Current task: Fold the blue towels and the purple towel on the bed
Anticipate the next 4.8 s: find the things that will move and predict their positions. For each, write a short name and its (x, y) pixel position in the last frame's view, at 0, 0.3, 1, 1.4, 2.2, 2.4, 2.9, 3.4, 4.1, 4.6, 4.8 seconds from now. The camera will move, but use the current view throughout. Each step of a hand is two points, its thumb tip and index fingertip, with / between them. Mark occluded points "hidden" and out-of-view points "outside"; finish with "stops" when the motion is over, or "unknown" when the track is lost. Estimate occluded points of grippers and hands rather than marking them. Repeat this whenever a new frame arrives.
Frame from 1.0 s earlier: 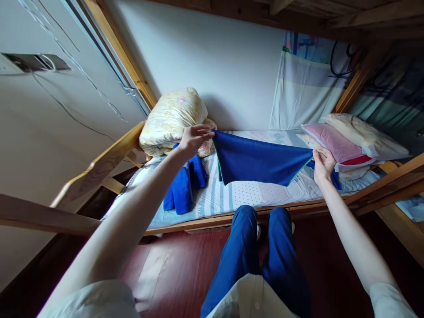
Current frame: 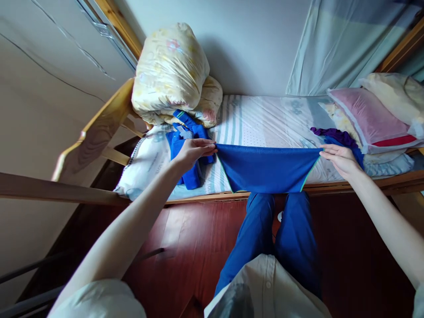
blue towel with green trim: (268, 169) (261, 141) (257, 156) (257, 158) (259, 167) (259, 167) (258, 168) (257, 170) (256, 168) stops
left hand: (217, 146)/(213, 143) (225, 122)/(221, 121) (233, 177)/(231, 176) (231, 172)/(226, 172) (229, 188)/(226, 186) (231, 187)/(226, 185) (234, 161)/(231, 160) (233, 154)/(232, 151) (230, 149)/(231, 149) (243, 157)/(239, 150) (249, 163)/(245, 155)
right hand: (314, 152)/(318, 147) (300, 131)/(304, 127) (284, 175)/(285, 173) (283, 174)/(288, 174) (286, 183)/(293, 183) (287, 182)/(291, 183) (280, 163)/(280, 160) (278, 154)/(277, 152) (278, 150)/(277, 150) (271, 156)/(271, 149) (269, 160)/(270, 152)

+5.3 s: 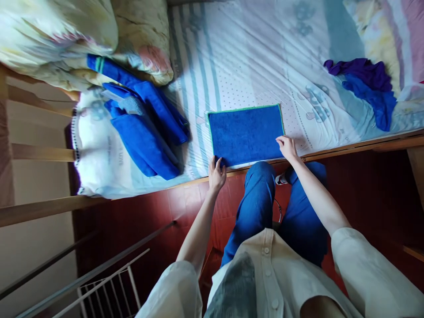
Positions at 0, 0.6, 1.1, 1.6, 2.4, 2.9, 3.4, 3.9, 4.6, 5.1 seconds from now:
left hand: (224, 166)/(222, 156) (219, 168)/(218, 161) (217, 163)/(216, 158) (215, 150)/(211, 151) unknown
right hand: (278, 141)/(272, 140) (283, 150)/(287, 151) (285, 146)/(286, 145) (281, 144)/(283, 142) (283, 143)/(285, 142) (285, 147)/(286, 147) (285, 147)/(284, 147) (284, 147)/(284, 146) (282, 155)/(278, 148) (278, 150)/(275, 146)

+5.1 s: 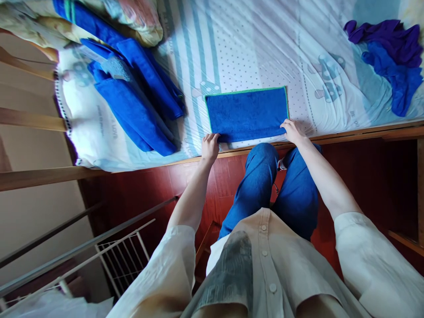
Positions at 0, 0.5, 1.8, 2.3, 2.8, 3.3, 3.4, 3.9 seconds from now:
blue towel with green trim: (247, 115) (248, 113) (249, 119) (249, 118) (248, 116) (250, 122) (250, 122) (249, 125)
left hand: (216, 142)/(222, 136) (215, 136)/(215, 132) (214, 139)/(215, 131) (218, 143)/(221, 130) (217, 135)/(223, 131) (216, 141)/(218, 136) (216, 141)/(216, 136) (211, 136)/(209, 142)
right hand: (280, 132)/(278, 127) (284, 123)/(283, 120) (292, 119)/(289, 118) (282, 131)/(280, 122) (279, 123)/(278, 119) (285, 126)/(283, 124) (284, 126)/(284, 124) (286, 120)/(289, 125)

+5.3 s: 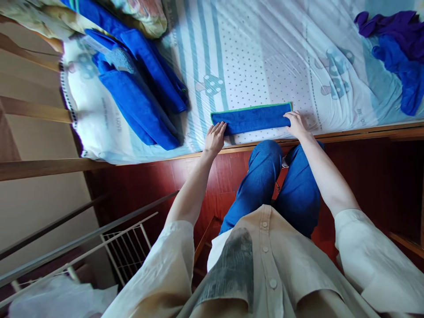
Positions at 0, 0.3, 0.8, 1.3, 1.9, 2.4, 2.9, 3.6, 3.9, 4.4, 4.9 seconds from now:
blue towel with green trim: (252, 120) (252, 119) (253, 124) (252, 125) (254, 125) (247, 123) (245, 107) (160, 55) (158, 63) (157, 62) (165, 81)
left hand: (222, 134)/(227, 123) (218, 135)/(227, 124) (215, 135)/(217, 129) (212, 123)/(211, 128) (216, 130)/(211, 130) (218, 123)/(213, 122) (210, 119)/(200, 100) (188, 110)/(183, 104) (181, 110)/(177, 104) (182, 110)/(179, 106) (187, 120)/(167, 100)
right hand: (282, 124)/(280, 115) (287, 120)/(283, 117) (284, 125)/(285, 121) (286, 117)/(289, 118) (291, 120)/(292, 121) (256, 122)/(255, 100) (203, 111)/(208, 101) (25, 55)/(67, 45) (37, 51)/(71, 44) (54, 50)/(78, 36) (105, 75)/(103, 23)

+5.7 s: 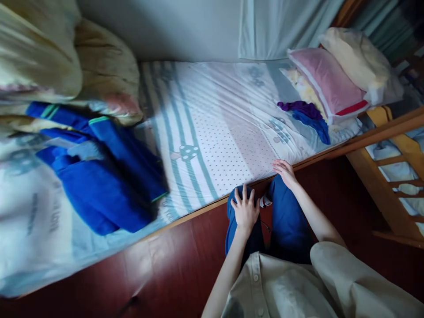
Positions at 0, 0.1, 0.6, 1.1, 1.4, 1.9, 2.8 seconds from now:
long plain blue towel: (314, 125) (314, 125) (314, 125) (317, 125) (313, 129) (319, 160) (293, 197)
left hand: (257, 198)/(253, 189) (259, 195)/(254, 186) (249, 190)/(245, 185) (244, 188)/(238, 186) (244, 188)/(239, 186) (255, 200)/(251, 192) (280, 245)/(279, 234)
right hand: (274, 164)/(275, 161) (276, 161)/(276, 158) (313, 150)/(315, 149) (322, 139)/(321, 139) (308, 146)/(307, 148) (303, 193)/(306, 201) (290, 195)/(295, 200)

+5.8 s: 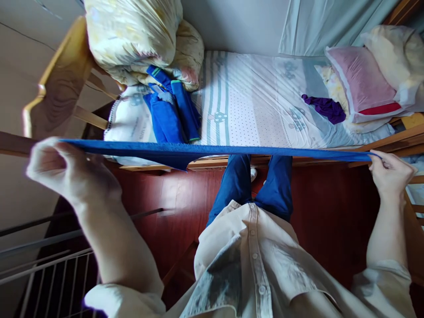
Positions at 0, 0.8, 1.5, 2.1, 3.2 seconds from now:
long plain blue towel: (212, 153) (261, 135) (253, 117) (257, 125) (243, 130)
right hand: (371, 154)/(367, 150) (341, 118)/(344, 117) (300, 132)/(299, 131) (302, 143)/(300, 142) (247, 133)/(244, 129)

